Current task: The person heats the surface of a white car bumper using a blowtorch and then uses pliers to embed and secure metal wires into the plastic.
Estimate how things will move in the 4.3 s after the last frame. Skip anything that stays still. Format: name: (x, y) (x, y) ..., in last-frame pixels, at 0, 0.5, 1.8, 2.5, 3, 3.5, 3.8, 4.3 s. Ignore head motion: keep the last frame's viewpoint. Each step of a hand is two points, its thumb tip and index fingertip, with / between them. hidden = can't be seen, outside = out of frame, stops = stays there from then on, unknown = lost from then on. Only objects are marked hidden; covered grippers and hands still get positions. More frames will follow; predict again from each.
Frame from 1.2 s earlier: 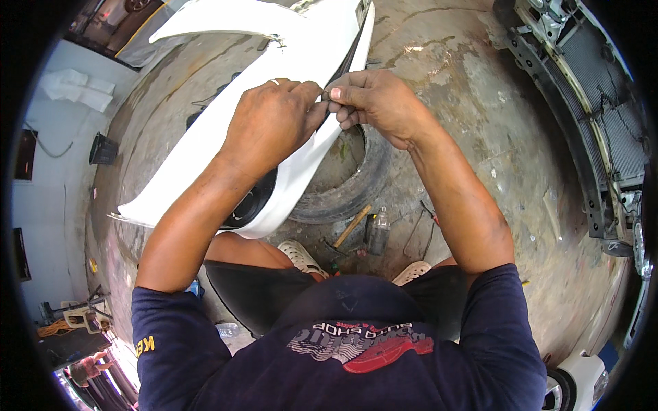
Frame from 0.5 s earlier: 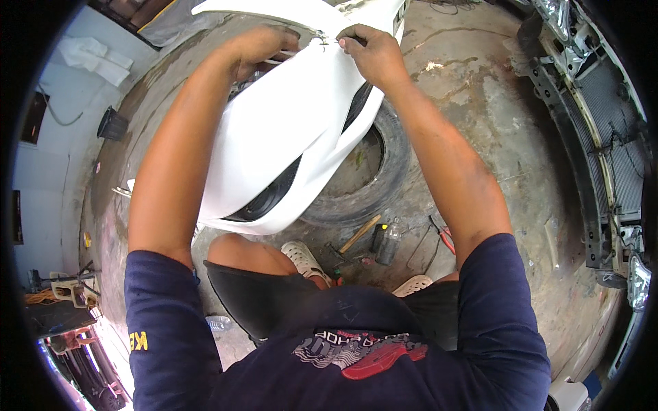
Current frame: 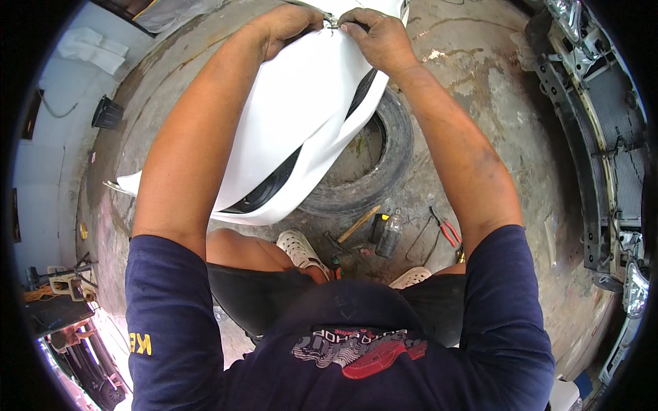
white car bumper: (314, 84) (317, 86) (314, 86) (324, 82) (325, 79) (323, 88) (314, 84) (273, 78)
left hand: (321, 26)/(323, 32) (323, 29)/(333, 28) (326, 32)/(336, 25) (340, 33)/(334, 31) (343, 34)/(334, 30) (333, 30)/(323, 30) (321, 24)/(311, 26) (271, 18)/(267, 22)
right hand: (343, 26)/(342, 22) (346, 28)/(347, 25) (344, 30)/(339, 24) (343, 31)/(351, 26) (378, 46)/(383, 39) (478, 144)/(481, 135) (483, 221)/(484, 217) (440, 300)/(440, 295)

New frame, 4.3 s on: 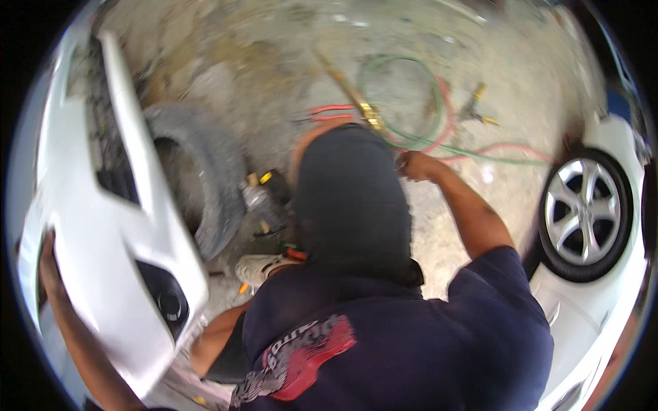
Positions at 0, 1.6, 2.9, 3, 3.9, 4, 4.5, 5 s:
white car bumper: (98, 226) hidden (97, 189) (98, 180) (54, 200) (56, 185) (52, 175) hidden
red-handled pliers: (324, 112) (324, 112) (334, 115) (347, 116) hidden hidden hidden hidden
right hand: (403, 174)/(401, 168) (274, 244)/(270, 239) (347, 127)/(354, 118) (357, 141)/(359, 129) unknown

